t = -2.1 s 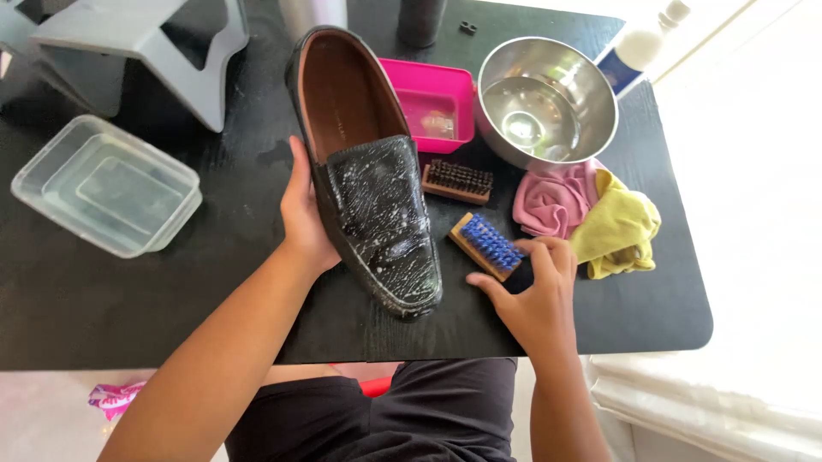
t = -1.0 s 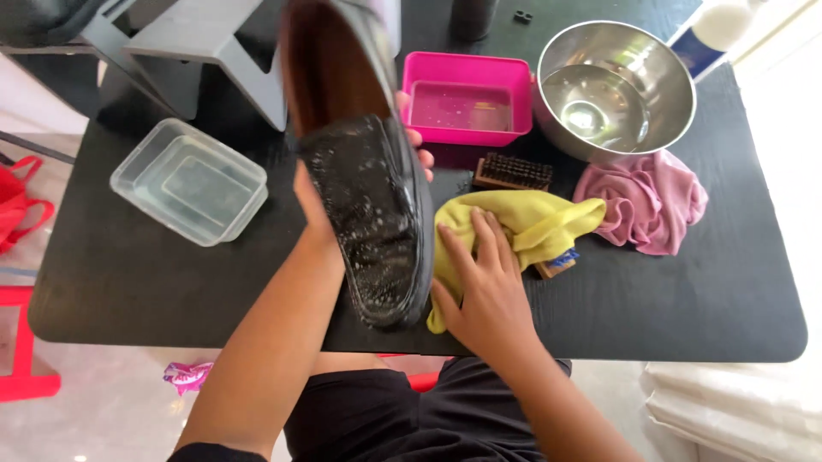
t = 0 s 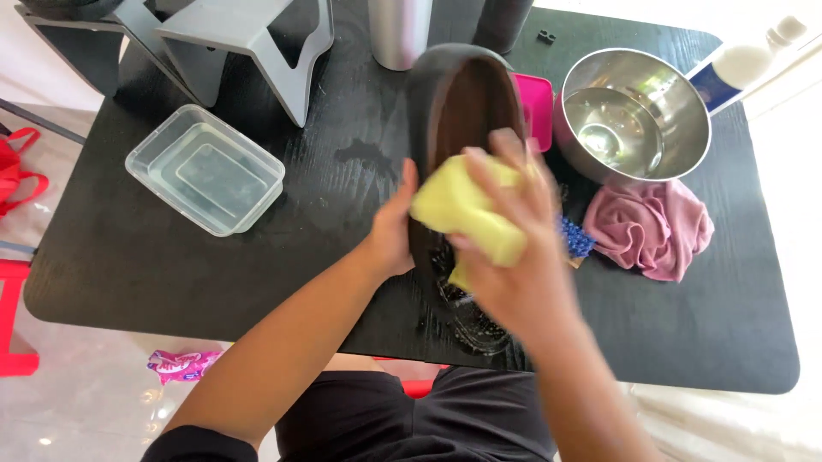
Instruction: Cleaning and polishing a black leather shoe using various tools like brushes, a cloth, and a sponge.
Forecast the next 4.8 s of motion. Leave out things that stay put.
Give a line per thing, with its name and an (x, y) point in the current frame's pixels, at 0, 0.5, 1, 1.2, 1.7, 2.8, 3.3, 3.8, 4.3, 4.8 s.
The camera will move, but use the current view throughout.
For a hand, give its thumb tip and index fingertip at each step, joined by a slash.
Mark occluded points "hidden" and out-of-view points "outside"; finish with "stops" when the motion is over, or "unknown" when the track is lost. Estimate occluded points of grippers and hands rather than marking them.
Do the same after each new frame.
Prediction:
black leather loafer: (456, 186) (441, 179) (469, 179) (440, 169) (435, 176) (440, 180) (454, 185) (434, 179) (471, 193) (473, 195)
yellow cloth: (469, 212) (454, 306) (477, 234) (467, 279) (618, 316) (581, 324) (523, 302) (550, 326) (527, 309) (547, 252)
left hand: (405, 159)/(476, 166) (382, 140)/(451, 135) (418, 155)/(479, 188) (383, 137)/(451, 133) (373, 141)/(441, 126) (372, 155)/(432, 128) (399, 161)/(460, 161) (369, 153)/(434, 134) (421, 177)/(421, 215) (429, 174)/(451, 216)
right hand: (468, 233)/(484, 166) (450, 354)/(421, 313) (462, 265)/(449, 221) (476, 328)/(415, 303) (662, 315)/(622, 298) (603, 327)/(589, 311) (503, 322)/(500, 306) (544, 343)/(542, 331) (489, 331)/(482, 318) (540, 271)/(548, 203)

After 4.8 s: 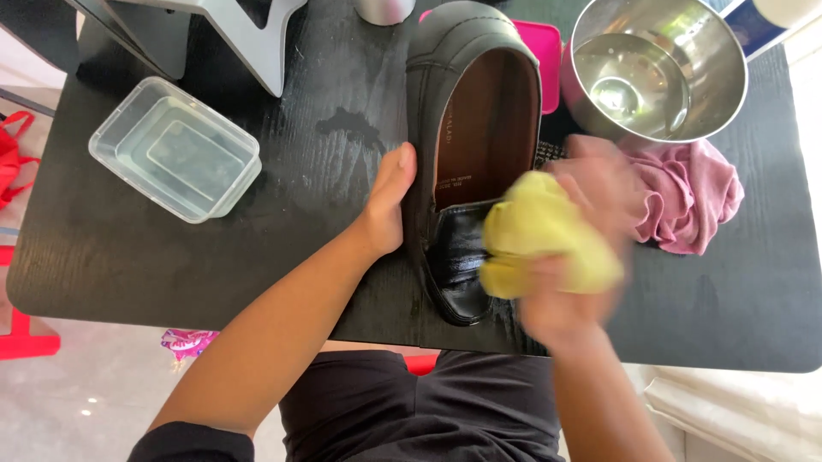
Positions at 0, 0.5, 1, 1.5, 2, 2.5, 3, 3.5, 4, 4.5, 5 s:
black leather loafer: (465, 169) (435, 144) (474, 250) (402, 139) (421, 145) (445, 129) (437, 153) (450, 177) (450, 171) (437, 171) (427, 164)
yellow cloth: (546, 237) (499, 316) (587, 254) (519, 292) (675, 259) (445, 161) (466, 272) (558, 308) (466, 304) (540, 322) (457, 289)
left hand: (413, 147)/(442, 193) (368, 115)/(434, 124) (437, 171)/(492, 186) (309, 117)/(389, 84) (373, 127)/(428, 131) (418, 148)/(442, 141) (368, 122)/(440, 134) (393, 113)/(449, 138) (378, 113)/(449, 127) (370, 107)/(450, 107) (356, 103)/(428, 95)
right hand: (538, 259)/(549, 177) (504, 344)/(470, 320) (597, 260)/(592, 189) (559, 293)/(541, 231) (692, 302)/(761, 276) (438, 222)/(409, 131) (445, 357)/(407, 319) (582, 316)/(562, 277) (449, 337)/(435, 296) (545, 354)/(548, 328) (462, 316)/(426, 296)

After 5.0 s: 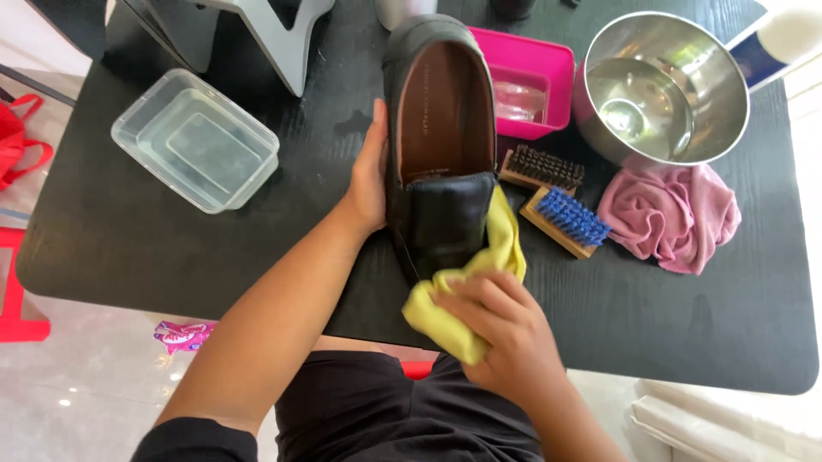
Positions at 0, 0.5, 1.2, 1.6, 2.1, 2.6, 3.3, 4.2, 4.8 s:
black leather loafer: (443, 167) (396, 122) (392, 146) (409, 162) (392, 171) (467, 243) (486, 194) (437, 160) (457, 159)
yellow cloth: (465, 289) (459, 285) (546, 266) (510, 263) (543, 323) (550, 208) (527, 280) (534, 289) (492, 302)
left hand: (380, 103)/(449, 101) (301, 84)/(386, 60) (329, 106)/(414, 78) (323, 127)/(414, 94) (380, 147)/(479, 141) (458, 171)/(493, 176) (443, 160)/(476, 139) (383, 138)/(433, 136) (412, 142)/(453, 156)
right hand: (468, 315)/(435, 294) (431, 333)/(425, 287) (562, 282)/(579, 256) (470, 299)/(508, 241) (569, 342)/(600, 306) (507, 216)/(562, 166) (473, 283)/(536, 231) (503, 299)/(523, 263) (488, 327)/(468, 287)

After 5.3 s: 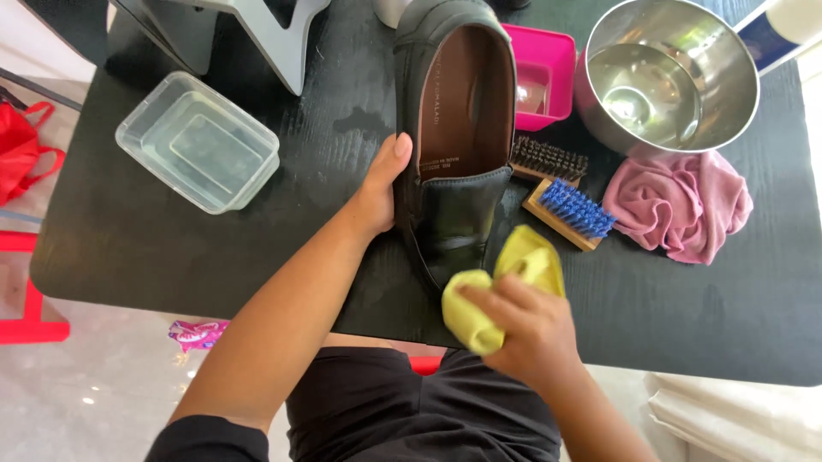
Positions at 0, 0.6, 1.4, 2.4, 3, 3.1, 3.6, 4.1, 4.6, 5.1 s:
black leather loafer: (456, 154) (454, 157) (448, 169) (421, 165) (410, 168) stops
yellow cloth: (501, 290) (503, 294) (685, 251) stops
wooden brush with blue bristles: (569, 213) (569, 213) (573, 216) (577, 148) (478, 231) (470, 229) (488, 191) (475, 205) (494, 197) (466, 220)
left hand: (410, 141)/(454, 157) (412, 142)/(442, 167) (427, 140)/(461, 126) (387, 104)/(343, 68) (485, 178)/(460, 183) (486, 179)/(462, 184) (492, 175)/(469, 177) (495, 174)/(468, 176) (489, 167)/(473, 148) (467, 152)/(436, 146)
right hand: (504, 325)/(472, 283) (510, 318)/(493, 291) (554, 247)/(603, 205) (619, 156)/(583, 109) (469, 282)/(448, 233) (465, 279)/(449, 234) (472, 237)/(465, 198) (470, 248)/(460, 202) (485, 241)/(479, 189) (464, 260)/(451, 225)

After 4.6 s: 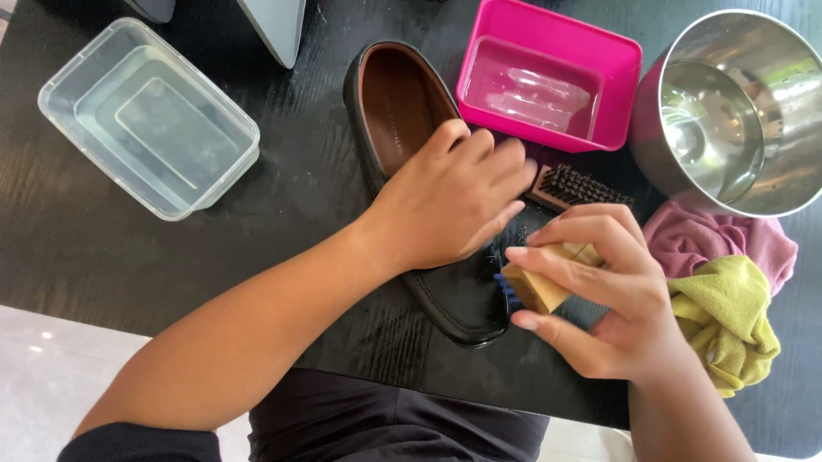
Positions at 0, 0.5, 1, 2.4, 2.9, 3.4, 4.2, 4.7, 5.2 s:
black leather loafer: (428, 190) (427, 189) (431, 187) (431, 185) (435, 185) (436, 184) (435, 186) (439, 207) (426, 177)
wooden brush with blue bristles: (542, 277) (500, 298) (519, 290) (508, 276) (523, 259) (498, 322) (528, 280) (506, 308) (510, 281)
left hand: (521, 202)/(505, 175) (497, 182)/(460, 168) (485, 184)/(465, 177) (488, 187)/(469, 179) (489, 186)/(471, 176) (489, 188)/(471, 178) (492, 189)/(470, 177) (502, 117)/(490, 75) (444, 76)/(446, 34)
right hand: (511, 308)/(514, 245) (482, 329)/(471, 281) (488, 315)/(485, 266) (482, 310)/(474, 266) (487, 301)/(478, 256) (483, 348)/(467, 298) (496, 309)/(493, 267) (486, 355)/(473, 302) (487, 334)/(482, 266)

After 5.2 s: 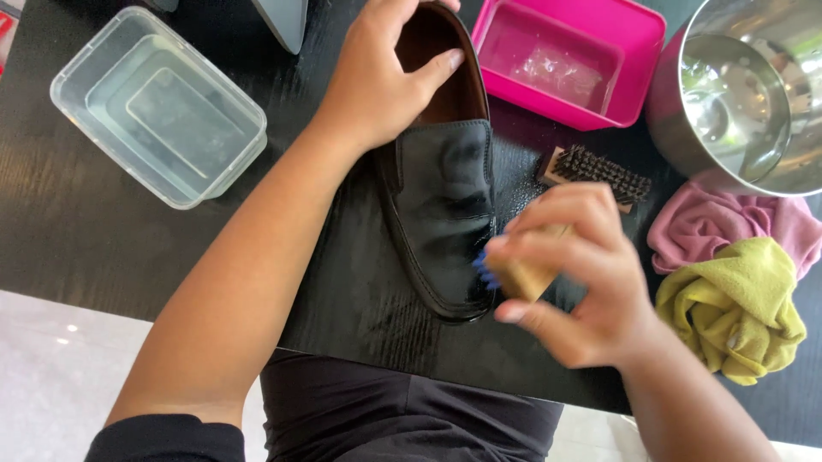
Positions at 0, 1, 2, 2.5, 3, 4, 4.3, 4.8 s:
black leather loafer: (437, 160) (441, 166) (437, 174) (444, 175) stops
wooden brush with blue bristles: (524, 263) (514, 291) (487, 300) (518, 257) (502, 300) (516, 261) (502, 267) (519, 294)
left hand: (454, 56)/(456, 10) (459, 54)/(465, 19) (462, 52)/(463, 29) (462, 55)/(463, 24) (480, 52)/(463, 22) stops
right hand: (500, 318)/(494, 249) (487, 295)/(471, 262) (472, 314)/(452, 262) (493, 278)/(475, 236) (490, 318)/(458, 274) (492, 291)/(469, 259) (486, 293)/(461, 253) (504, 301)/(475, 270)

